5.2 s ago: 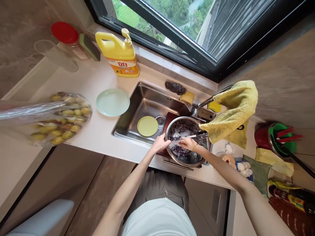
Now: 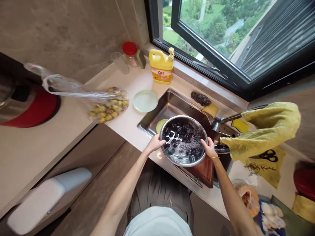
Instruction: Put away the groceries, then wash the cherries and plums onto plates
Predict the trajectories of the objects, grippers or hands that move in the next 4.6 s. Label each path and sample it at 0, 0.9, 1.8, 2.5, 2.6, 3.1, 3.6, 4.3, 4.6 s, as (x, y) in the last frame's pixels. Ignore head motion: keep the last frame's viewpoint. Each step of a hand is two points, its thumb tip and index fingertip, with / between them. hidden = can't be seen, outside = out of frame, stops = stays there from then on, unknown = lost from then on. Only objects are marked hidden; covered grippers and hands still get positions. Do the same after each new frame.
stainless steel bowl: (184, 141) (134, 142) (134, 142) (136, 138) stops
pale green plate: (146, 101) (146, 101) hidden (141, 102) (138, 100) stops
dark cherries: (185, 139) (133, 138) (133, 138) (135, 135) (136, 134) (140, 137) (140, 139) (129, 133) (130, 134)
left hand: (164, 141)/(164, 141) (112, 137)/(117, 135) (114, 136)/(117, 136) (116, 130)/(122, 129) stops
right hand: (202, 140)/(203, 141) (160, 139)/(160, 142) unknown

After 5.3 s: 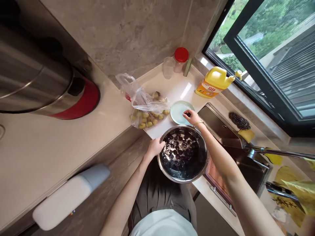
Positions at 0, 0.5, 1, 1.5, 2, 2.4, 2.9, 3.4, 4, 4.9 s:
dark cherries: (188, 115) (182, 111) (176, 148) (175, 150) (188, 160) (186, 156) (185, 112) (182, 112) (169, 153) (175, 166)
right hand: (183, 116)/(184, 115) (181, 114)/(184, 107) (167, 155)/(168, 140) (174, 153)/(172, 148) (183, 156)/(181, 151) (182, 155)/(180, 150) (185, 115)/(184, 110) (186, 120)/(187, 116) (166, 157)/(169, 145) (172, 172)/(170, 166)

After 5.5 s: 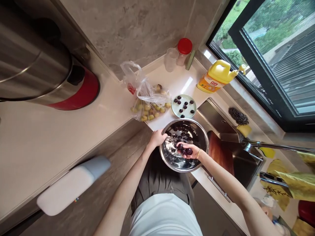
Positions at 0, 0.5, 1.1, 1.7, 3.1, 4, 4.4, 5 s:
dark cherries: (185, 150) (187, 143) (187, 146) (187, 100) (175, 155) (185, 147) (184, 142) (188, 117)
right hand: (183, 147)/(177, 146) (182, 144)/(179, 141) (184, 143)/(180, 137) (185, 101)/(185, 97) (172, 160)/(170, 155) (184, 142)/(179, 141) (179, 144)/(179, 142) (182, 120)/(181, 116)

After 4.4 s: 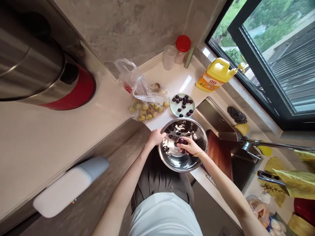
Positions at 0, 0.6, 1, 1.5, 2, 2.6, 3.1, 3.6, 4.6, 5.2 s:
dark cherries: (182, 142) (186, 117) (178, 105) (181, 104) (177, 132) (179, 146) (188, 144) (182, 143) (183, 106) (183, 106)
right hand: (178, 145)/(178, 142) (180, 120)/(180, 116) (176, 109)/(176, 106) (185, 109)/(184, 107) (171, 139)/(178, 126) (176, 141)/(173, 138) (188, 141)/(185, 137) (180, 145)/(177, 141) (182, 110)/(179, 102) (180, 142)/(186, 128)

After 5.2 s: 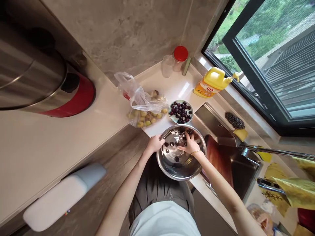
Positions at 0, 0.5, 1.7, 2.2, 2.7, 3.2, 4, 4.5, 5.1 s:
dark cherries: (181, 112) (166, 152) (183, 149) (192, 116) (184, 112) (180, 111) stops
right hand: (178, 148)/(185, 133) (165, 155)/(165, 149) (183, 144)/(180, 145) (190, 112)/(188, 112) (183, 110)/(185, 107) (178, 117)/(177, 115) (173, 144)/(173, 133) (178, 155)/(174, 150) (175, 167)/(175, 164)

